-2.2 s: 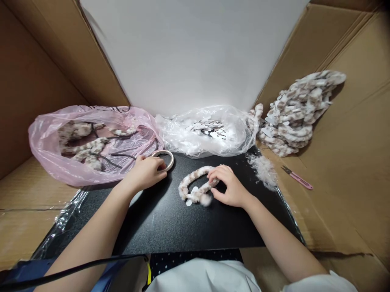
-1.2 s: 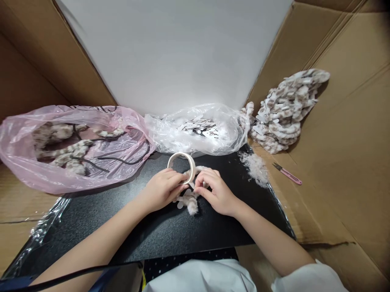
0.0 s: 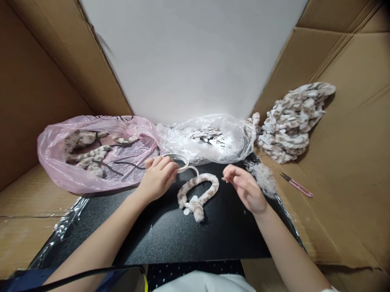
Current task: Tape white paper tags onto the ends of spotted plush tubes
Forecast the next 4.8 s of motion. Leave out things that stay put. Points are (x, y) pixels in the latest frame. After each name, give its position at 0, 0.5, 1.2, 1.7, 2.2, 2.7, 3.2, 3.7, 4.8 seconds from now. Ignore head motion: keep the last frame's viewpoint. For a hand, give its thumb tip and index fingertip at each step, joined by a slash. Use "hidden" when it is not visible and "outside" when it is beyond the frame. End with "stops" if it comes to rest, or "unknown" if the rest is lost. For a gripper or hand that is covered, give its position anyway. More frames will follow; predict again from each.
roll of white tape: (175, 163) (178, 165) (170, 176) (167, 174) (165, 173) stops
looped spotted plush tube: (197, 193) (197, 193) (197, 193) (197, 193) (197, 193) (202, 189) (203, 183) (202, 182) (213, 192)
strip of white tape: (193, 170) (187, 174) (184, 183) (176, 189) (228, 164) (228, 179) (215, 204) (216, 209) (199, 213)
left hand: (175, 169)/(177, 172) (182, 176)/(181, 180) (178, 178)/(169, 185) (166, 157)/(157, 167) (177, 191)/(178, 180) (204, 202)/(194, 208) (205, 192)/(203, 184) (205, 190)/(205, 189) (205, 202)/(208, 204)
right hand: (233, 180)/(227, 183) (188, 177)/(191, 172) (189, 185)/(195, 191) (189, 197)/(187, 198) (225, 194)/(234, 165) (231, 170)/(227, 174) (206, 195)/(214, 206) (203, 191)/(211, 203) (211, 188)/(209, 196)

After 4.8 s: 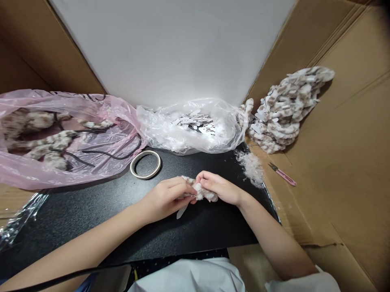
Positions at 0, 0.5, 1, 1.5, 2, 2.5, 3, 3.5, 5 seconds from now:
looped spotted plush tube: (198, 189) (187, 188) (187, 188) (192, 189) (195, 190) (201, 191) (203, 190) (191, 186) (188, 182)
strip of white tape: (184, 208) (189, 174) (188, 174) (188, 175) (189, 176) (199, 174) (197, 178) (193, 196) (192, 198)
left hand: (191, 196)/(195, 197) (189, 194)/(193, 196) (187, 190)/(194, 192) (189, 189)/(193, 188) (188, 190)/(195, 190) (194, 196)/(196, 196) (195, 193)/(196, 196) (192, 192)/(186, 191) (193, 191)/(188, 187)
right hand: (198, 180)/(196, 189) (206, 178)/(191, 177) (205, 179)/(193, 174) (205, 178)/(192, 175) (202, 181)/(193, 177) (197, 180)/(206, 171) (196, 185)/(205, 175) (197, 200)/(198, 201) (193, 193)/(192, 201)

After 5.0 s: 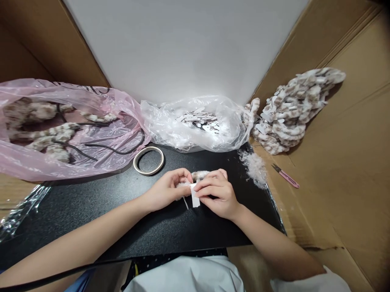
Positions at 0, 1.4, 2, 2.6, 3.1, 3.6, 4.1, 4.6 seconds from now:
strip of white tape: (195, 195) (202, 185) (203, 179) (200, 186) (197, 190) (199, 191) (202, 189) (197, 192)
left hand: (197, 189)/(191, 184) (194, 205)/(208, 204) (197, 193)/(202, 195) (199, 190)/(195, 188) (198, 191)/(200, 193) (198, 190)/(196, 201) (195, 192)/(199, 192) (196, 191)/(204, 192)
right hand: (197, 191)/(196, 199) (200, 189)/(203, 178) (202, 184)/(207, 181) (198, 191)/(208, 179) (202, 193)/(201, 190) (203, 193)/(204, 193) (199, 196)/(203, 182) (198, 196)/(198, 178)

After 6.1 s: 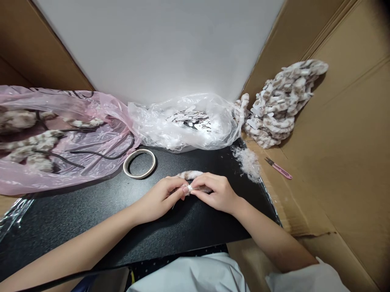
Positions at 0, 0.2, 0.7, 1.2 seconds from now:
looped spotted plush tube: (190, 180) (190, 183) (191, 195) (187, 197)
left hand: (190, 188)/(183, 202) (191, 188)/(182, 203) (186, 181)/(183, 187) (185, 177)/(181, 187)
right hand: (192, 192)/(192, 193) (192, 196)/(193, 198) (203, 173)/(207, 169) (204, 168)/(201, 174)

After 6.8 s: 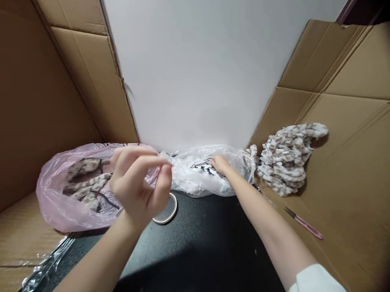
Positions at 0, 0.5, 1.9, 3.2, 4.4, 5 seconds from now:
spotted plush tube with black band ends: hidden hidden hidden (92, 178) (167, 210) (174, 188)
right hand: (209, 162)/(210, 159) (212, 149)/(214, 152) (207, 171)/(210, 170) (222, 165)/(222, 164) (163, 195)/(165, 198) (170, 194)/(178, 205)

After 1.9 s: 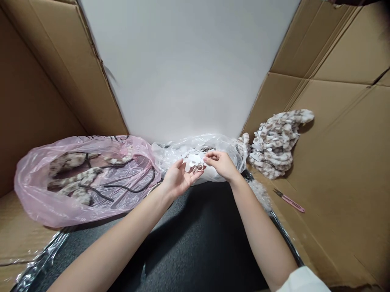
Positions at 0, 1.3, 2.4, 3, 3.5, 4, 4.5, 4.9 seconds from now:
spotted plush tube with black band ends: hidden (78, 173) (163, 198) (168, 177) (181, 179) (190, 174) (195, 164) (193, 157)
left hand: (185, 159)/(195, 156) (101, 166)/(92, 164) (160, 143)/(167, 147) (145, 138)/(152, 145) (170, 145)/(164, 137) (188, 173)/(188, 174) (191, 166)/(182, 177) (185, 160)/(178, 169)
right hand: (201, 159)/(204, 159) (215, 153)/(215, 152) (158, 183)/(159, 187) (165, 183)/(174, 193) (181, 197)/(177, 187) (199, 182)/(198, 174) (208, 160)/(217, 166) (211, 154)/(218, 161)

